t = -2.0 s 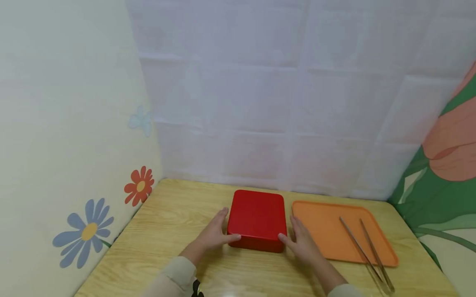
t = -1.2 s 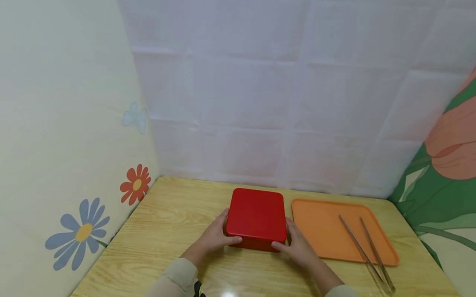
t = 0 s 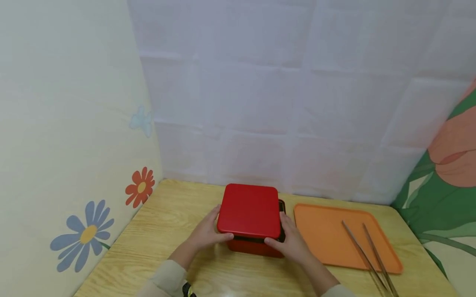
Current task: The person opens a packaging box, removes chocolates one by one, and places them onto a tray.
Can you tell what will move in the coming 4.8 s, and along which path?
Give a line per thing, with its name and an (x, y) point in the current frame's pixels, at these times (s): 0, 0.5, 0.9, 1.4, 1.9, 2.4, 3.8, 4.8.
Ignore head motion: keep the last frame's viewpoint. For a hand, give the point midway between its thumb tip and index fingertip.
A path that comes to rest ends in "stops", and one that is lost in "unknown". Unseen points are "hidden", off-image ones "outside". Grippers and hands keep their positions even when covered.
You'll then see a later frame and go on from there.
red square box lid: (250, 210) (235, 208) (222, 209) (207, 210) (195, 208) (187, 211) (188, 224) (187, 226)
right hand: (264, 224) (250, 222) unknown

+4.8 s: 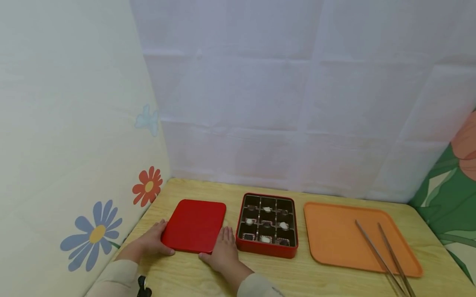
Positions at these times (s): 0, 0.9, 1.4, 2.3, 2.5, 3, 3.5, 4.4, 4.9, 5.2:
metal tongs: (389, 260) (389, 260) (389, 260) (389, 260) (389, 260) (389, 260) (389, 260) (388, 261) (374, 246) (365, 237)
left hand: (163, 236) (164, 235) (183, 231) (236, 229) (237, 226) (240, 224) unknown
right hand: (203, 241) (202, 241) (213, 232) (255, 224) (267, 223) (303, 221) (353, 230) (371, 251) unknown

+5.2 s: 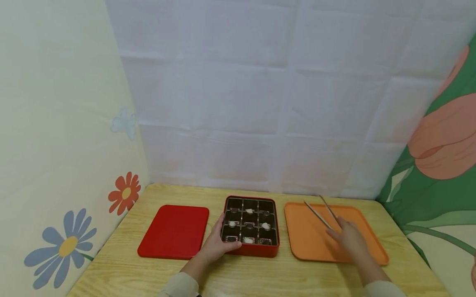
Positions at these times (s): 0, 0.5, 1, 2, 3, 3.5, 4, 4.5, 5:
metal tongs: (340, 231) (316, 220) (290, 210) (264, 202) (255, 198) (253, 199) (262, 201) (276, 199) (302, 207)
brown square chocolate: (234, 210) (234, 210) (234, 210) (234, 210) (234, 210) (233, 211) (235, 207) (242, 197) (266, 195)
right hand: (323, 222) (297, 213) (274, 207) (252, 203) (246, 202) (243, 206) (251, 207) (260, 202) (285, 206)

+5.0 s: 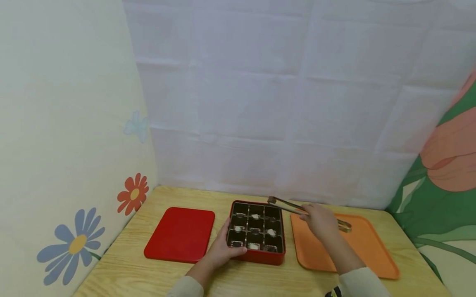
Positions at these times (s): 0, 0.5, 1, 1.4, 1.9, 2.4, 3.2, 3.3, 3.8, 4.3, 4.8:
metal tongs: (309, 214) (331, 228) (337, 236) (334, 237) (333, 238) (334, 237) (322, 226) (319, 225) (308, 221) (298, 216) (288, 208)
brown square chocolate: (272, 200) (295, 207) (302, 216) stops
right hand: (292, 212) (313, 225) (319, 233) (317, 233) (317, 234) (315, 233) (304, 223) (302, 222) (291, 218) (282, 215) (273, 212)

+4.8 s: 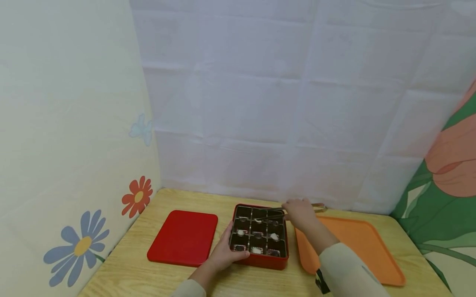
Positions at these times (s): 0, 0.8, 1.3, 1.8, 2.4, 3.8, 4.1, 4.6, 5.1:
metal tongs: (292, 212) (279, 201) (280, 205) (281, 207) (295, 214) (351, 241) (357, 246) (360, 247) (355, 244)
white chocolate: (258, 220) (258, 220) (258, 220) (258, 218) (259, 211) (312, 216) (318, 220) stops
right hand: (276, 215) (269, 208) (268, 211) (270, 214) (279, 218) (331, 238) (337, 242) stops

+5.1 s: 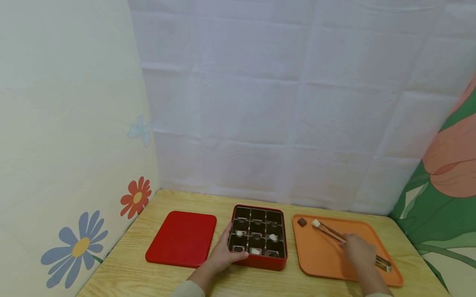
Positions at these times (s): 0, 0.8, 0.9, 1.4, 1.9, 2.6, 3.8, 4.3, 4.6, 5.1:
metal tongs: (352, 245) (351, 242) (350, 240) (340, 231) (326, 223) (308, 215) hidden hidden hidden (300, 217)
right hand: (334, 243) (332, 238) (330, 236) (319, 227) (307, 223) (293, 221) unknown

